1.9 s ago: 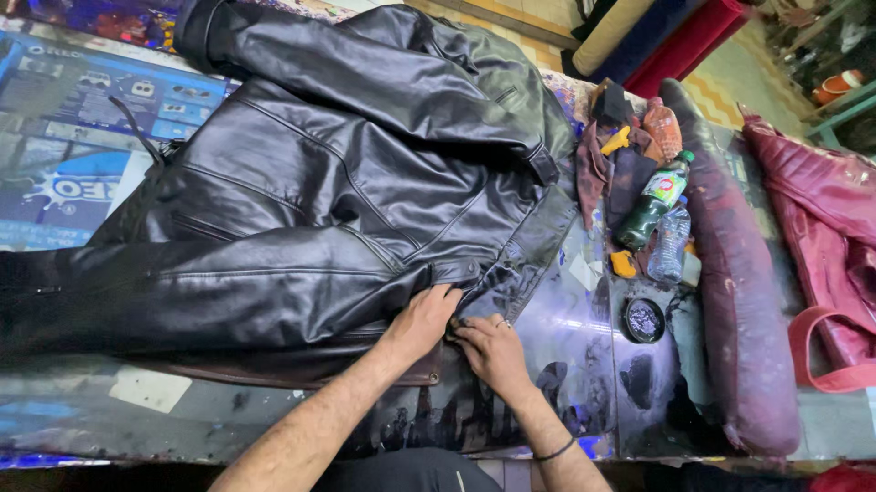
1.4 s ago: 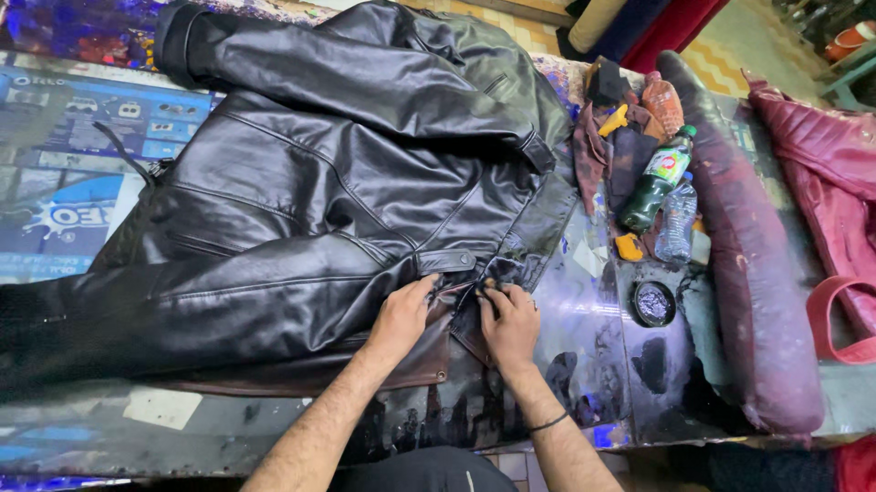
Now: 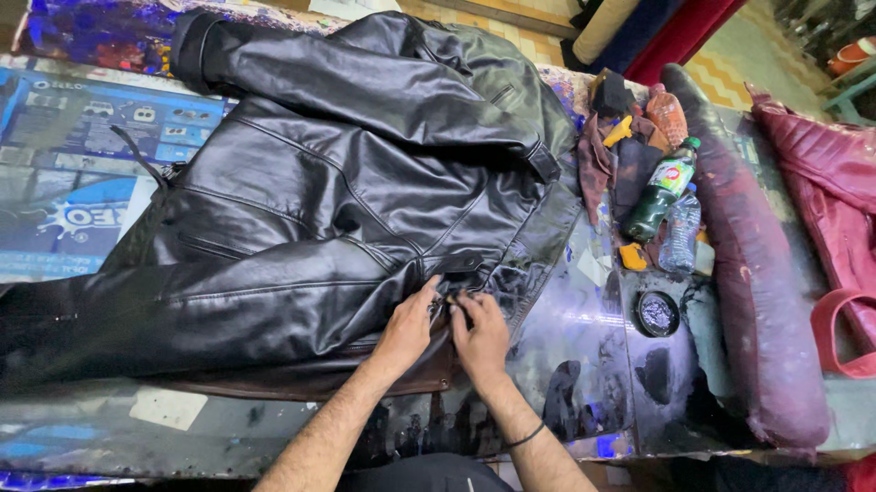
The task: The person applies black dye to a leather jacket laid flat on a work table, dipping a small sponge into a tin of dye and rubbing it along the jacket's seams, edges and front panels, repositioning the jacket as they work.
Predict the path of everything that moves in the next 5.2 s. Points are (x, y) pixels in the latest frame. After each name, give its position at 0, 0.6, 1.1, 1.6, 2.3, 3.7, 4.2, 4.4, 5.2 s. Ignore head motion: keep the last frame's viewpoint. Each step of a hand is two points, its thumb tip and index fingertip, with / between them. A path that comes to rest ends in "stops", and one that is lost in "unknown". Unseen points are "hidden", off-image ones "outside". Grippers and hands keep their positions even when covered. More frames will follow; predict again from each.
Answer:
small dye-stained sponge: (454, 299) (466, 295) (476, 288) (508, 293) (481, 288) (472, 310) (467, 306) (434, 303) (453, 298)
black leather jacket: (335, 212) (337, 213) (339, 211) (335, 212) (355, 201) stops
left hand: (427, 306)/(440, 270) (428, 308)/(439, 269) (430, 309)/(440, 273) (430, 311)/(438, 274) (419, 314)/(419, 287) (410, 325)/(415, 295) (398, 298)/(396, 267) (398, 298)/(392, 266) (401, 298)/(400, 277)
right hand: (458, 306)/(463, 296) (457, 309)/(457, 296) (463, 305)/(465, 293) (494, 306)/(504, 297) (464, 299)/(470, 289) (462, 332)/(467, 319) (459, 332)/(459, 317) (431, 317)/(437, 304) (448, 321)/(437, 308)

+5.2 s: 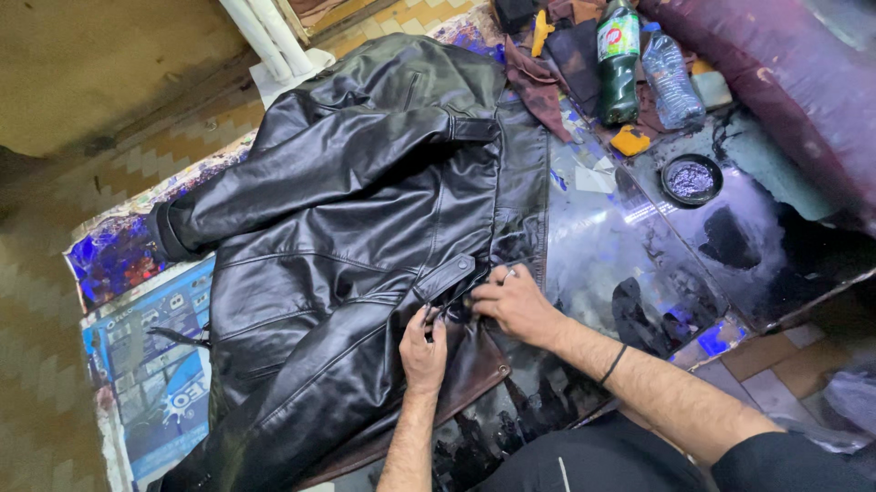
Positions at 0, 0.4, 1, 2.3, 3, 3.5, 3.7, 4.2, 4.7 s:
small dye-stained sponge: (479, 291) (489, 310) (491, 278) (495, 267) (702, 184) (748, 242) (751, 241) (617, 244) (540, 295)
black leather jacket: (353, 260) (355, 260) (353, 258) (346, 260) (351, 240) (340, 265) (339, 281) (350, 285) (343, 293)
left hand: (440, 315)/(426, 300) (442, 317)/(428, 302) (441, 316)/(428, 300) (444, 315)/(434, 298) (445, 325)/(432, 309) (446, 317)/(432, 301) (466, 328)/(463, 313) (496, 349)/(481, 336) (501, 344)/(485, 330)
right hand: (487, 313)/(471, 308) (503, 331)/(483, 325) (495, 298)/(488, 292) (499, 283)/(493, 270) (713, 190)/(707, 181) (750, 254)/(744, 241) (755, 256)/(750, 238) (633, 262)/(626, 249) (568, 287)/(547, 291)

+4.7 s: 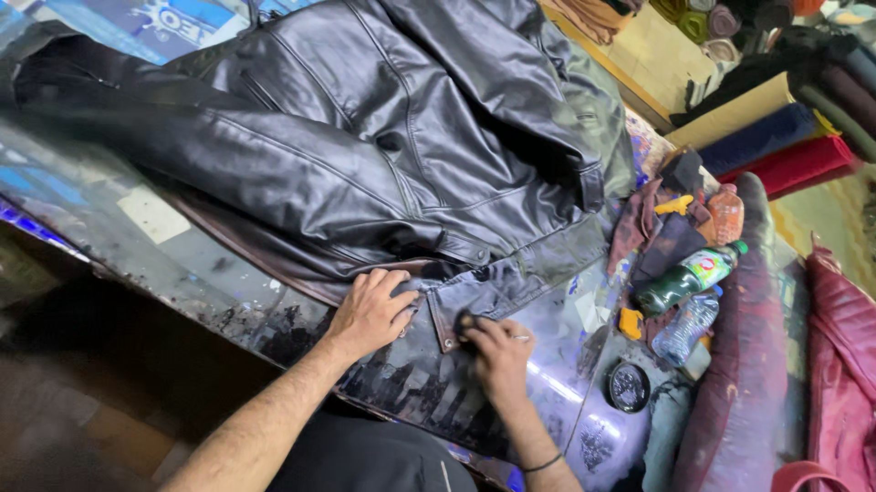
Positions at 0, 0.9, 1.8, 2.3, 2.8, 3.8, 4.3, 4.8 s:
small dye-stained sponge: (467, 324) (452, 318) (450, 306) (469, 294) (439, 299) (484, 343) (466, 349) (464, 353)
left hand: (411, 314)/(414, 294) (413, 320)/(417, 298) (411, 322)/(414, 309) stops
right hand: (488, 342)/(476, 327) (473, 340)/(457, 326) (452, 320)/(453, 311) (458, 308)/(463, 303) (438, 310)/(442, 301) (477, 358)/(477, 348) (469, 375)/(457, 358) (464, 366)/(470, 358)

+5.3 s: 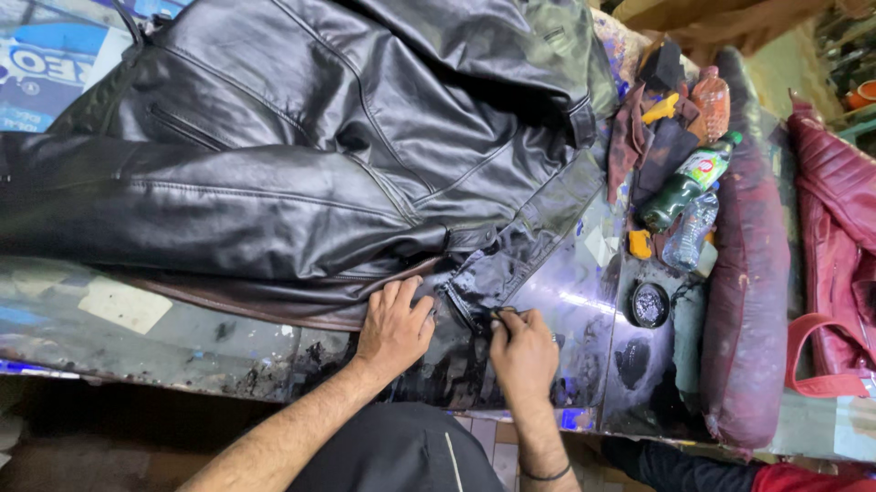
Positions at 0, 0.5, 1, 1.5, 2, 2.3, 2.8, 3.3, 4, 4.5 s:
small dye-stained sponge: (501, 316) (508, 321) (491, 327) (511, 311) (525, 304) (506, 289) (535, 246) (564, 221) (515, 269) (500, 280)
right hand: (494, 324)/(498, 318) (505, 334)/(507, 324) (498, 350)/(488, 336) (507, 332)/(503, 322) (525, 327)/(520, 316) (510, 311)/(503, 300) (544, 267)/(534, 257) (572, 240)/(562, 234) (537, 284)/(522, 275) (525, 298)/(508, 288)

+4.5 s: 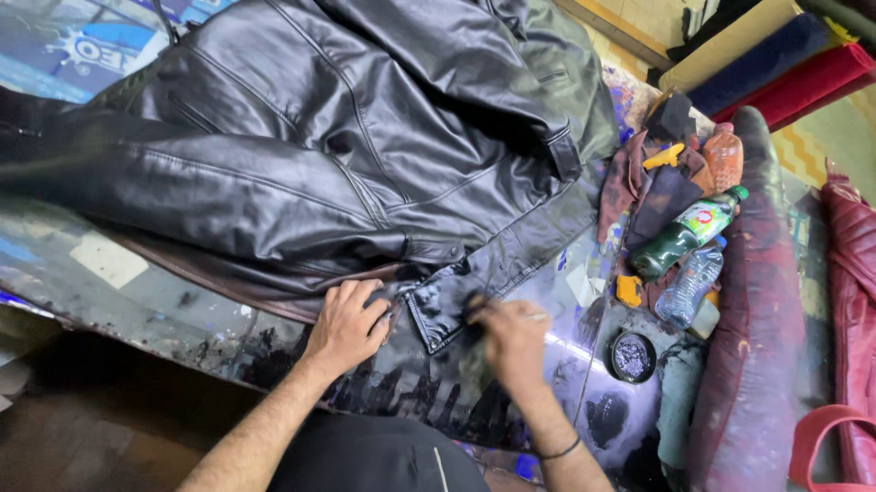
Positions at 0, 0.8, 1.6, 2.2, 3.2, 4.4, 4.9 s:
small dye-stained sponge: (475, 305) (476, 296) (540, 253) (490, 294) (526, 230) (437, 281) (424, 293)
right hand: (499, 328)/(482, 314) (484, 316)/(476, 306) (542, 272)/(542, 262) (491, 312)/(488, 303) (518, 249)/(515, 242) (440, 292)/(442, 287) (423, 313)/(425, 303)

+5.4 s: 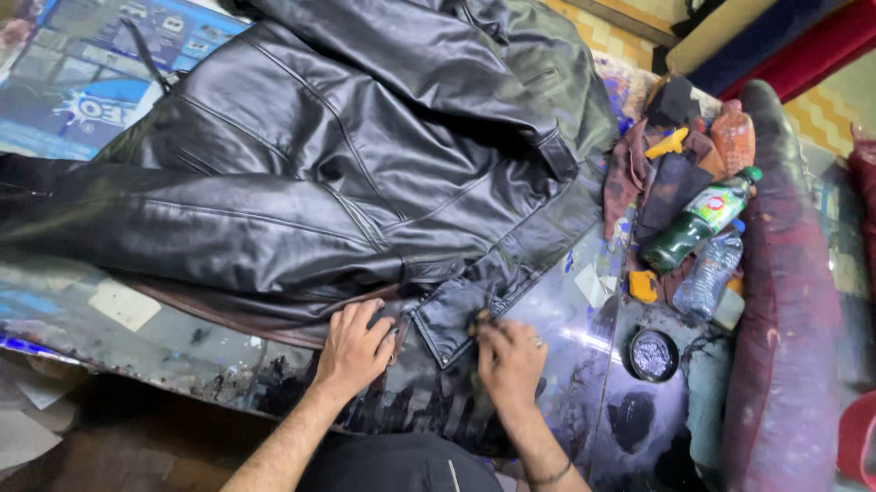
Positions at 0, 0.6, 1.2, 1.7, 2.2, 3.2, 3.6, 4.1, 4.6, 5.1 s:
small dye-stained sponge: (480, 321) (462, 329) (520, 277) (562, 237) (597, 202) (482, 270) (457, 287) (464, 300) (528, 261) (496, 304)
right hand: (481, 335)/(482, 328) (475, 349)/(464, 334) (520, 294)/(517, 284) (564, 245)/(556, 236) (591, 214)/(586, 206) (489, 293)/(481, 285) (454, 322)/(447, 307) (450, 324)/(453, 315) (522, 268)/(527, 260) (497, 330)/(492, 318)

